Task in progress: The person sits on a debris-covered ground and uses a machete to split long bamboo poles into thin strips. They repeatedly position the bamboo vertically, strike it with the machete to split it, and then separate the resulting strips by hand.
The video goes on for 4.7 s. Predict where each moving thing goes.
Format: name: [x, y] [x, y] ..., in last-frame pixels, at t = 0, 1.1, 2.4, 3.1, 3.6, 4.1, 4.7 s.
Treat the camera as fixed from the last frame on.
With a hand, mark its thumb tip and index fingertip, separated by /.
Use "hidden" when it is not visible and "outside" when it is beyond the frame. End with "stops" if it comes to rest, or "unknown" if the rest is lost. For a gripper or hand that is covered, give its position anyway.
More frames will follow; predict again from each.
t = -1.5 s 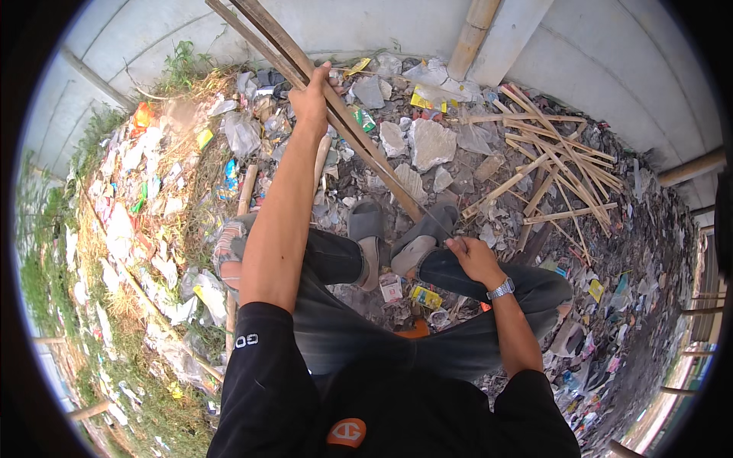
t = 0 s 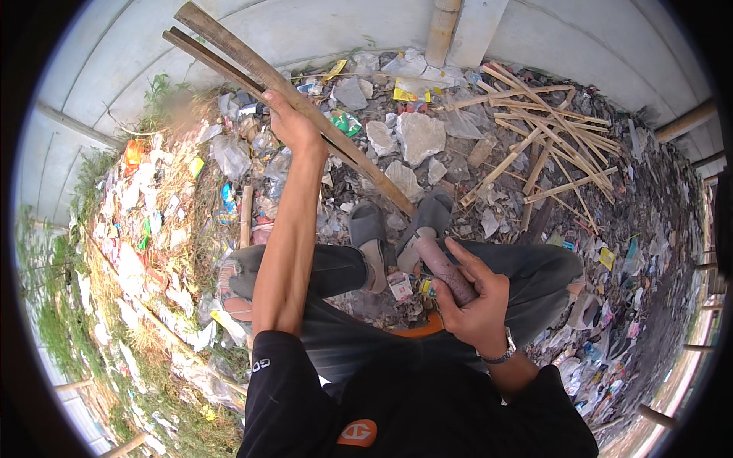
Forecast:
machete with pinkish handle: [421, 238] [489, 227] [535, 124] [462, 146] [515, 89] [417, 224] [358, 232]
long split bamboo pole: [307, 117] [491, 92] [536, 16] [436, 79] [475, 33] [276, 93] [299, 97]
left hand: [266, 94]/[296, 89] [396, 87]/[396, 79] [287, 85]/[298, 78] [290, 89]/[301, 83] [310, 78]/[312, 73] [220, 56]/[248, 47] [261, 77]/[298, 70]
right hand: [439, 282]/[447, 246] [510, 282]/[513, 290] [557, 166]/[540, 188] [476, 178]/[480, 187] [524, 163]/[520, 188] [426, 245]/[441, 228] [379, 226]/[379, 215]

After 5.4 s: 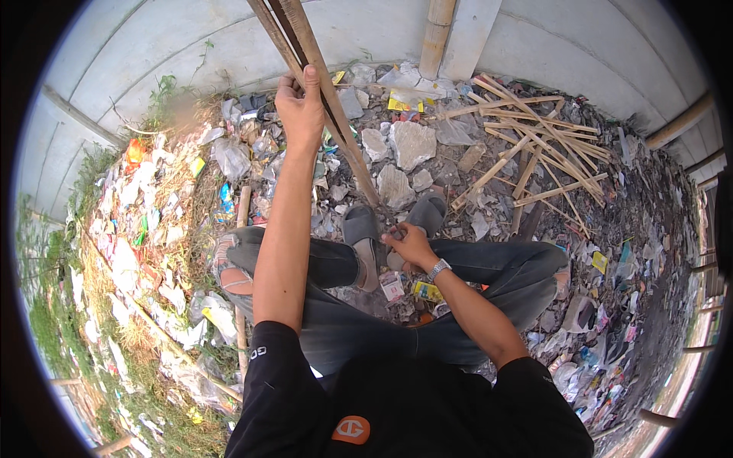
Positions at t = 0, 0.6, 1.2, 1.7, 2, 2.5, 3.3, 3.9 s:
machete with pinkish handle: [381, 224] [378, 191] [400, 233] [404, 243] [394, 242] [413, 223] [430, 161] [503, 177]
long split bamboo pole: [326, 97] [298, 116] [285, 136] [283, 130] [274, 133] [275, 122] [311, 108] [470, 132]
left hand: [311, 65]/[310, 71] [277, 70]/[273, 88] [226, 110]/[269, 98] [231, 79]/[279, 67] [207, 73]/[250, 51] [207, 87]/[240, 55] [253, 75]/[279, 65] [328, 76]/[345, 74]
right hand: [381, 240]/[394, 228] [411, 229]/[424, 223] [414, 257]/[421, 242] [442, 288]/[444, 261] [438, 293]/[440, 276] [435, 254]/[443, 235] [472, 174]/[482, 154] [536, 217]/[540, 205]

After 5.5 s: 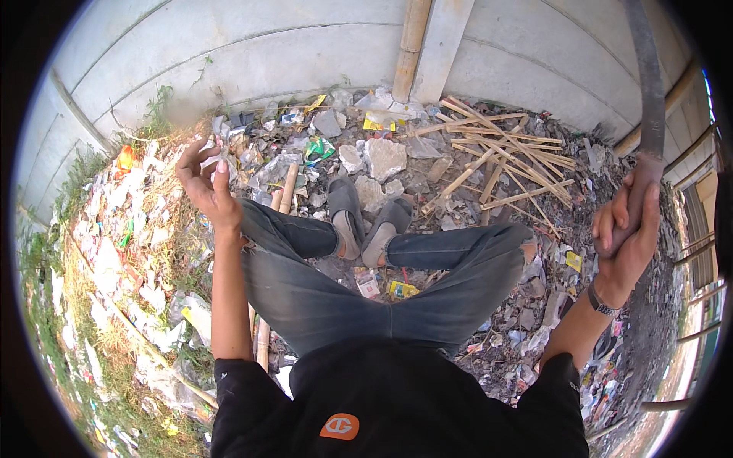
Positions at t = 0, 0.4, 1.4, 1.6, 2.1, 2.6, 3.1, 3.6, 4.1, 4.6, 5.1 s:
machete with pinkish handle: [652, 114] [627, 106] [600, 18] [436, 143] [532, 36] [443, 147] [557, 26] [417, 224] [462, 102] [466, 113] [445, 86]
long split bamboo pole: hidden hidden hidden [424, 78] [397, 10] [434, 89] [411, 84] [391, 80] [375, 53] [439, 98] [432, 69]
left hand: [220, 158]/[199, 140] [241, 165]/[223, 148] [223, 180]/[211, 161] [227, 176]/[215, 158] [239, 166]/[228, 148] [244, 162]/[235, 141] [244, 166]/[232, 149] [250, 162]/[240, 141] [255, 152]/[244, 135] [305, 150]/[291, 135] [326, 153]/[308, 128]
right hand: [660, 185]/[628, 176] [636, 78]/[615, 97] [580, 41]/[561, 71] [457, 159]/[463, 188] [549, 63]/[534, 92] [446, 182]/[450, 190] [559, 50]/[535, 67] [416, 215]/[423, 225] [459, 139]/[455, 160] [458, 125]/[461, 129] [445, 124]/[446, 123]

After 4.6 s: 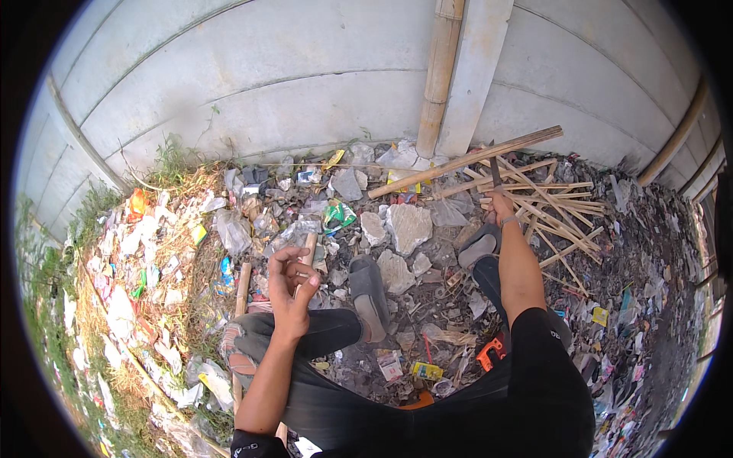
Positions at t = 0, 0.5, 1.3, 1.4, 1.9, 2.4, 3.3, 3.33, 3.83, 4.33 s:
machete with pinkish handle: [496, 177] [474, 148] [406, 214] [425, 214] [472, 247] [460, 260] [607, 164] [617, 162] [570, 112] [554, 103]
long split bamboo pole: [467, 160] [459, 128] [362, 216] [324, 182] [228, 256] [250, 306] [454, 197] [458, 194] [461, 203] [457, 201]
left hand: [317, 275]/[299, 249] [342, 280]/[319, 242] [355, 227]/[342, 198] [305, 183]/[285, 154] [52, 185]/[51, 160] [47, 210]/[38, 207] [467, 100]/[435, 79] [474, 100]/[440, 77] [488, 108]/[440, 75] [482, 102]/[435, 72]
right hand: [487, 192]/[491, 195] [474, 194]/[475, 191] [412, 295]/[416, 281] [425, 302]/[432, 288] [463, 325]/[469, 313] [457, 329]/[462, 321] [570, 281]/[562, 267] [582, 276]/[575, 255] [578, 223]/[580, 163] [577, 183]/[572, 175]

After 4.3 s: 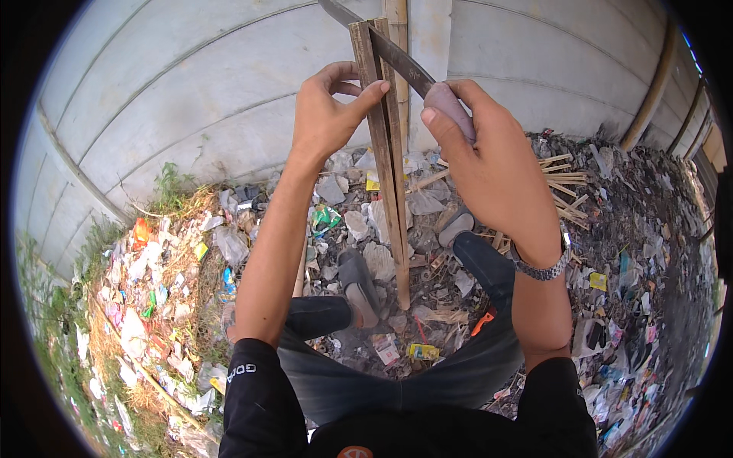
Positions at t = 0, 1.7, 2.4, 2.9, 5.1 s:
machete with pinkish handle: [405, 66] hidden [489, 146] [460, 165] hidden
long split bamboo pole: [388, 166] hidden [541, 145] [511, 147] hidden
left hand: [386, 86]/[357, 74] [249, 214]/[245, 204] [287, 199]/[271, 169] [354, 189]/[343, 168] [273, 226]/[266, 202]

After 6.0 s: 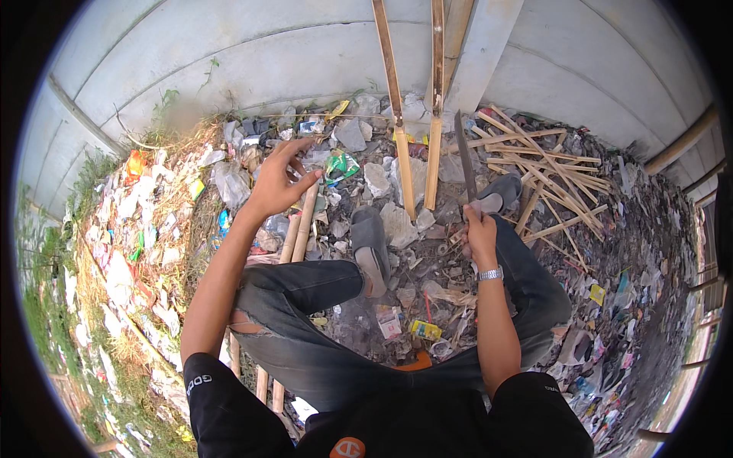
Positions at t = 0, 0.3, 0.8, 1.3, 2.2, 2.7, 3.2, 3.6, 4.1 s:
machete with pinkish handle: [467, 172] [479, 207] [458, 216] [468, 201] [649, 46] [621, 32] [622, 37] [626, 33] outside
long split bamboo pole: [397, 117] [397, 117] [398, 124] [399, 85] [458, 85] [462, 81] [459, 80] [461, 79] [431, 27]
left hand: [320, 174]/[315, 141] [360, 164]/[349, 142] [400, 120]/[379, 118] [409, 94]/[402, 86] [487, 91]/[477, 95] [486, 89]/[479, 98] [484, 89]/[476, 98] [482, 92]/[477, 99] [464, 109]/[455, 118]
right hand: [468, 205]/[466, 220] [471, 246]/[472, 253] [450, 252]/[448, 262] [455, 243]/[455, 252] [639, 170]/[644, 97] [613, 148]/[623, 80] [614, 153]/[627, 79] [612, 149]/[625, 73] [489, 212]/[567, 78]

